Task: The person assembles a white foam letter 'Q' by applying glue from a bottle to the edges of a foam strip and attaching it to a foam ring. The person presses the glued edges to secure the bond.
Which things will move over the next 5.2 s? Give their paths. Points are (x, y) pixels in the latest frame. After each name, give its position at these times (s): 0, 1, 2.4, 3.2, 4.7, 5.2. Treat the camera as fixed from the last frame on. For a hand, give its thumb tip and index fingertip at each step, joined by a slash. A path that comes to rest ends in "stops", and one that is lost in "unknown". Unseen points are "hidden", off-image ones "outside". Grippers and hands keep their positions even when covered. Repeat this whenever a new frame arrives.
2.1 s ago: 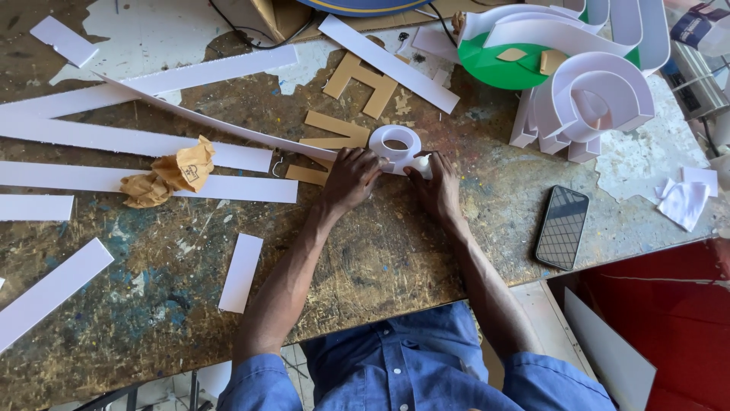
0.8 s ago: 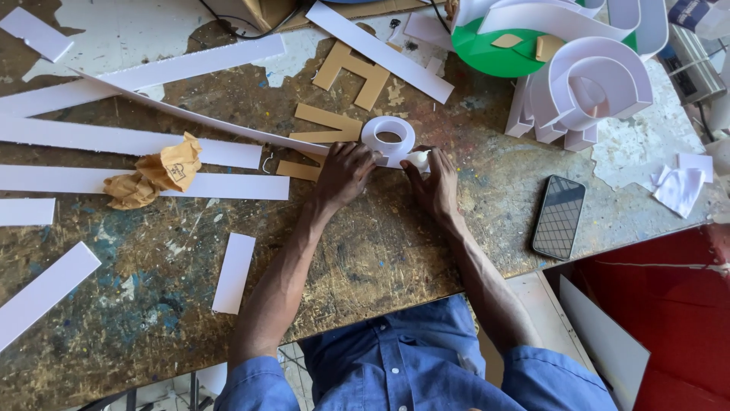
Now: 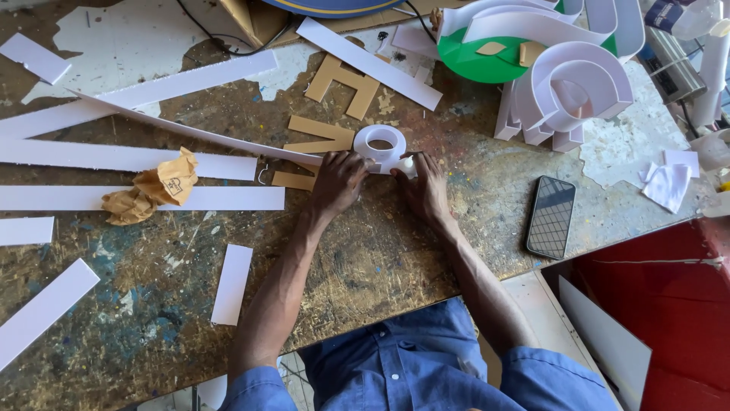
long white foam strip: (217, 139) (217, 146) (273, 114) (266, 115) (271, 96) (272, 94)
white foam ring letter Q: (380, 150) (378, 151) (420, 140) (422, 140) (428, 136) (428, 136)
small white glue bottle: (405, 166) (403, 168) (448, 162) (447, 154) (487, 147) (493, 147)
left hand: (366, 172)/(365, 171) (361, 175)/(360, 175) (408, 158)/(416, 155) (412, 161)/(412, 156) (409, 155)/(407, 148) (408, 155)/(409, 147)
right hand: (391, 170)/(405, 160) (395, 176)/(404, 162) (436, 168)/(445, 151) (437, 162)/(447, 149) (475, 147)/(482, 136) (484, 150)/(495, 145)

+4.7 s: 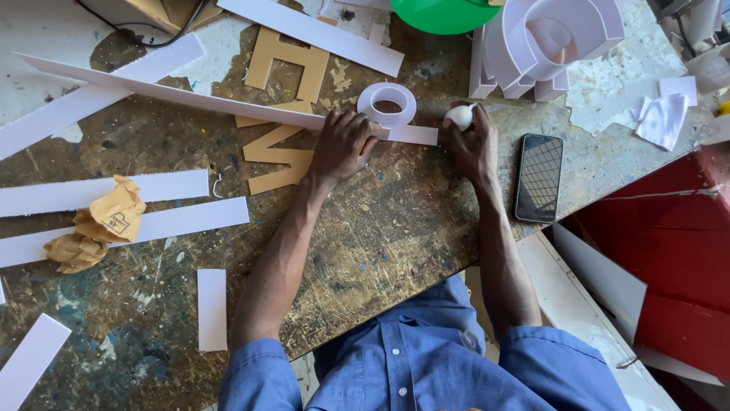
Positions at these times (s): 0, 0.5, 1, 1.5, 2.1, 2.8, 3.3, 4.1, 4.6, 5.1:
long white foam strip: (200, 100) (200, 99) (201, 98) (203, 108) (219, 87) (224, 86) (216, 89) (203, 100) stops
left hand: (376, 137)/(371, 131) (374, 137)/(373, 130) (375, 138)/(376, 125) (374, 138)/(376, 122) (363, 132)/(367, 139) (370, 142)/(365, 145) (352, 142)/(371, 130) (363, 123)/(370, 125) (359, 123)/(373, 123) (370, 127)/(373, 125)
right hand: (446, 118)/(452, 105) (457, 120)/(470, 111) (454, 120)/(469, 98) (453, 120)/(466, 98) (452, 121)/(464, 102) (450, 122)/(474, 88) (449, 124)/(469, 92) (449, 127)/(468, 96) (453, 118)/(478, 87) (449, 122)/(464, 102)

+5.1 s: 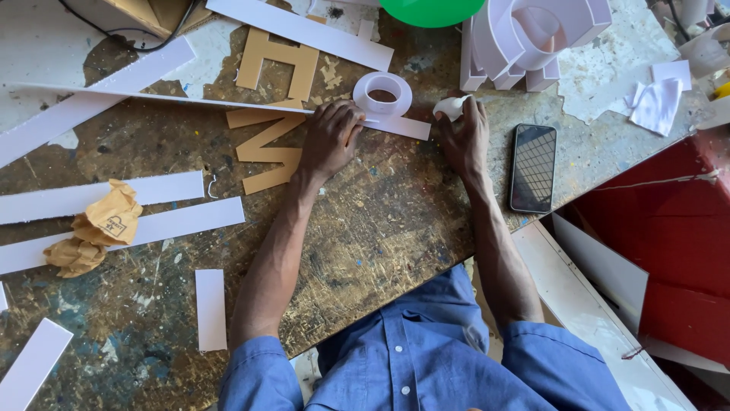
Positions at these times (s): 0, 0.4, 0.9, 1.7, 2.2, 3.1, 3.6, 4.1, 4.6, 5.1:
small white glue bottle: (451, 108) (454, 107) (446, 109) (447, 102) (453, 119) (450, 122) (442, 132) (413, 135) (428, 138) (429, 136)
left hand: (361, 122)/(363, 119) (359, 125)/(361, 121) (361, 128)/(360, 122) (367, 126)/(360, 126) (369, 127)/(361, 121) (368, 129)/(356, 122) (367, 126)/(358, 120) (365, 129)/(358, 121) (369, 136)/(364, 133) (364, 137)/(358, 132)
right hand: (439, 113)/(453, 93) (443, 113)/(458, 90) (436, 117)/(450, 92) (436, 109)/(452, 102) (445, 128)/(454, 113) (439, 130)/(457, 121) (429, 137)/(434, 122) (407, 137)/(410, 125) (420, 143)/(421, 128) (422, 147)/(421, 127)

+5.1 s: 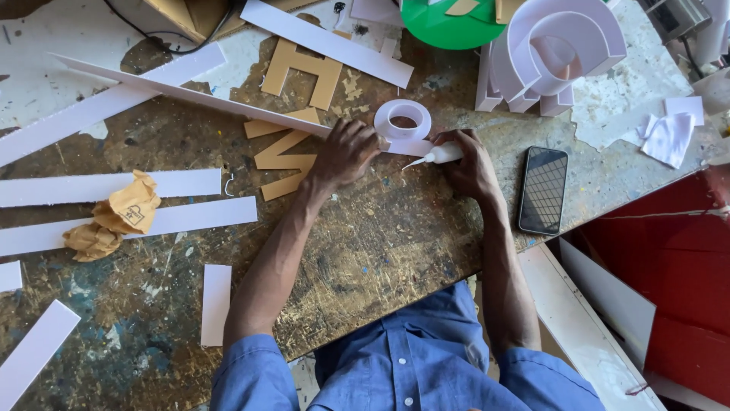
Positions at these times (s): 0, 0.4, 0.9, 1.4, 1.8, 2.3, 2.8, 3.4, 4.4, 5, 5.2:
small white glue bottle: (444, 153) (445, 152) (445, 152) (444, 153) (444, 153) (443, 153) (444, 153) (444, 153) (445, 154) (460, 132) (457, 135)
left hand: (380, 149)/(375, 144) (369, 145)/(362, 147) (360, 144)/(370, 138) (365, 138)/(363, 150) (370, 153)/(370, 115) (367, 144)/(377, 131) (373, 142)/(378, 136) (376, 148)/(373, 142) (376, 146)/(371, 144) (375, 145)/(368, 150) (374, 144)/(366, 153)
right hand: (437, 163)/(437, 144) (437, 160)/(437, 143) (434, 157)/(437, 142) (435, 157)/(438, 143) (440, 159)/(436, 144) (434, 158)/(438, 144) (434, 157)/(438, 144) (434, 158)/(438, 145) (434, 156)/(439, 144) (448, 138)/(455, 119) (444, 138)/(453, 119)

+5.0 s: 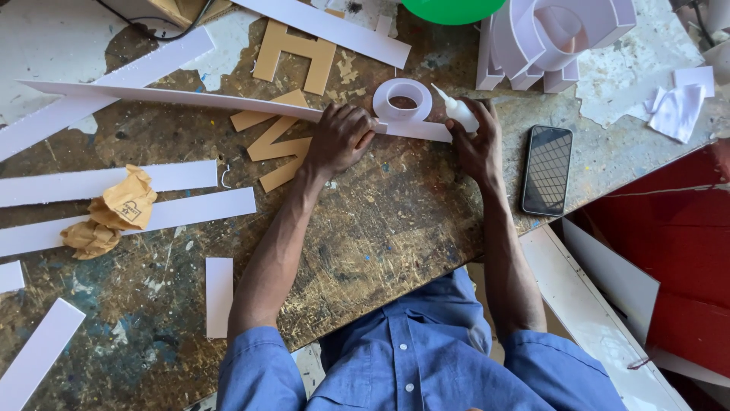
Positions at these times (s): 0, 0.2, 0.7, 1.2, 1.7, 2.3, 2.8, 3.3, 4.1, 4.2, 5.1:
small white glue bottle: (460, 112) (457, 115) (464, 115) (463, 113) (451, 110) (443, 114) (445, 114) (447, 114) (441, 110) (441, 110) (434, 116)
right hand: (448, 118)/(455, 98) (444, 118)/(452, 97) (457, 119)/(465, 108) (465, 107)/(460, 105) (444, 105)/(449, 108) (429, 117)/(440, 106) (431, 117)/(442, 105) (435, 118)/(446, 106) (424, 114)/(435, 101) (422, 117)/(434, 102) (418, 124)/(428, 108)

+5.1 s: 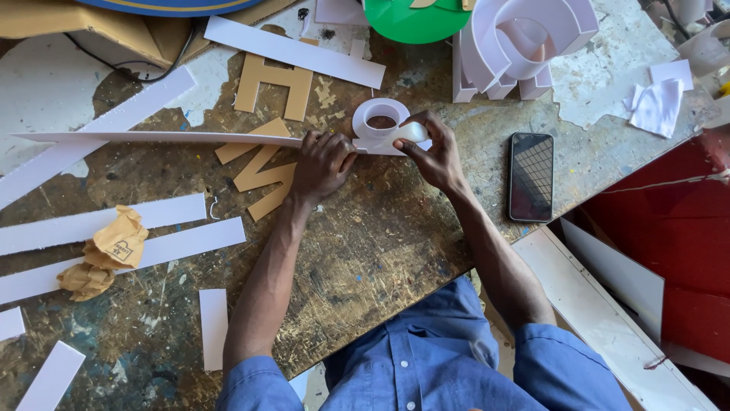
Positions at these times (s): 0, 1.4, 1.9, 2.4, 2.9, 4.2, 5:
small white glue bottle: (411, 134) (405, 134) (407, 131) (442, 116) (444, 114) (434, 112) (434, 112)
right hand: (396, 143)/(404, 127) (391, 144)/(399, 127) (392, 141)/(402, 125) (425, 120)/(448, 108) (435, 119)/(449, 95) (409, 151)/(400, 146) (420, 144)/(416, 139)

